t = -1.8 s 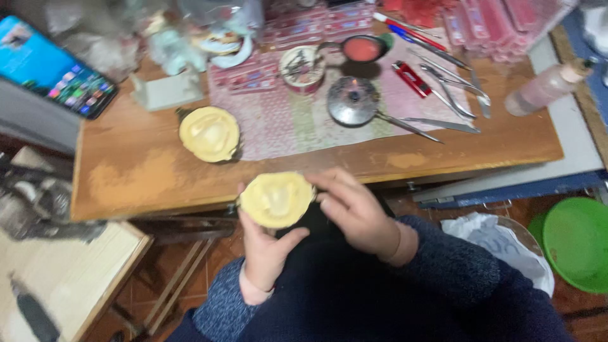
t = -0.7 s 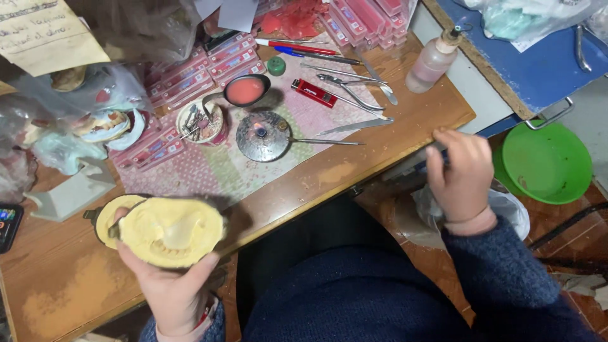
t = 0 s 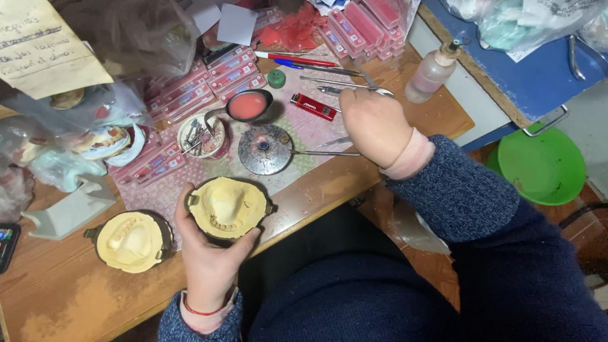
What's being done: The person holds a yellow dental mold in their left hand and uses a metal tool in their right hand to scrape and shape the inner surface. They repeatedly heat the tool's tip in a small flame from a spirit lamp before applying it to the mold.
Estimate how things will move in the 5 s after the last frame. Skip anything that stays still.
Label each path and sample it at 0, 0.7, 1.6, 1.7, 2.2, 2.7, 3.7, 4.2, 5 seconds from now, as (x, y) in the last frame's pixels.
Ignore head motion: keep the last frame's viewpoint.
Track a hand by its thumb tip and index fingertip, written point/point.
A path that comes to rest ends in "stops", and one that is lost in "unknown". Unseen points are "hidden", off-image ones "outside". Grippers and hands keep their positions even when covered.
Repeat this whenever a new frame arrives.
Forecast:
thin double-ended metal wax carver: (359, 87) (347, 158) (313, 148) stops
left hand: (257, 232)/(192, 187) (252, 228)/(185, 187) (249, 231)/(186, 183) (248, 231)/(185, 184) (247, 232)/(187, 184) stops
right hand: (353, 110)/(351, 106) (334, 153)/(331, 142) (317, 142)/(303, 141) (317, 144)/(304, 141) (315, 145)/(304, 142) (315, 149)/(304, 145) (320, 139)/(300, 145) (319, 141)/(303, 145) (319, 145)/(305, 147)

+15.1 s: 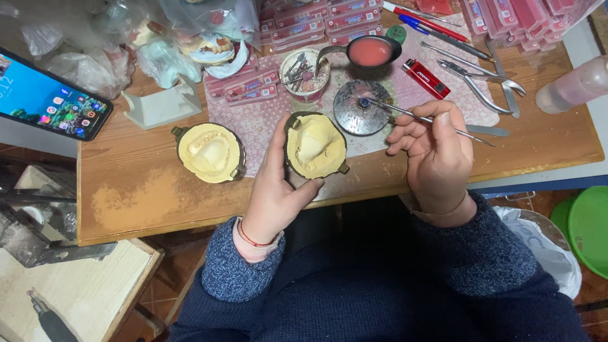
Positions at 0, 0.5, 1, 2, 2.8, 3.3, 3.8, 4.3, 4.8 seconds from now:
thin double-ended metal wax carver: (432, 123) (432, 123) (401, 175) (384, 184) (358, 174) (354, 159) (355, 159) (350, 139) (354, 140)
right hand: (447, 112)/(423, 110) (449, 111)/(423, 109) (418, 169)/(399, 163) (385, 180)/(369, 175) (340, 167)/(346, 172) (331, 155)/(345, 162) (337, 159)/(335, 161) (336, 143)/(337, 146) (333, 137)/(341, 148)

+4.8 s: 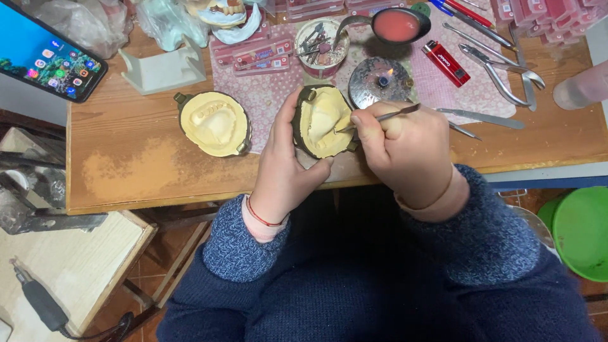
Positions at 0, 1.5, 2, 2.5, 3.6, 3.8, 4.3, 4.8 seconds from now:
thin double-ended metal wax carver: (377, 119) (424, 152) (425, 156) (412, 152) (466, 97) stops
left hand: (327, 158)/(295, 90) (318, 163)/(299, 92) (319, 163)/(301, 95) (318, 164)/(303, 95) (315, 165)/(294, 95) (322, 164)/(289, 90) (325, 166)/(298, 92) (328, 165)/(300, 93)
right hand: (356, 114)/(361, 127) (415, 149)/(387, 153) (412, 151)/(388, 155) (404, 146)/(384, 148) (483, 89)/(449, 96) (479, 87)/(447, 90) (489, 89)/(454, 90) (489, 89)/(451, 92)

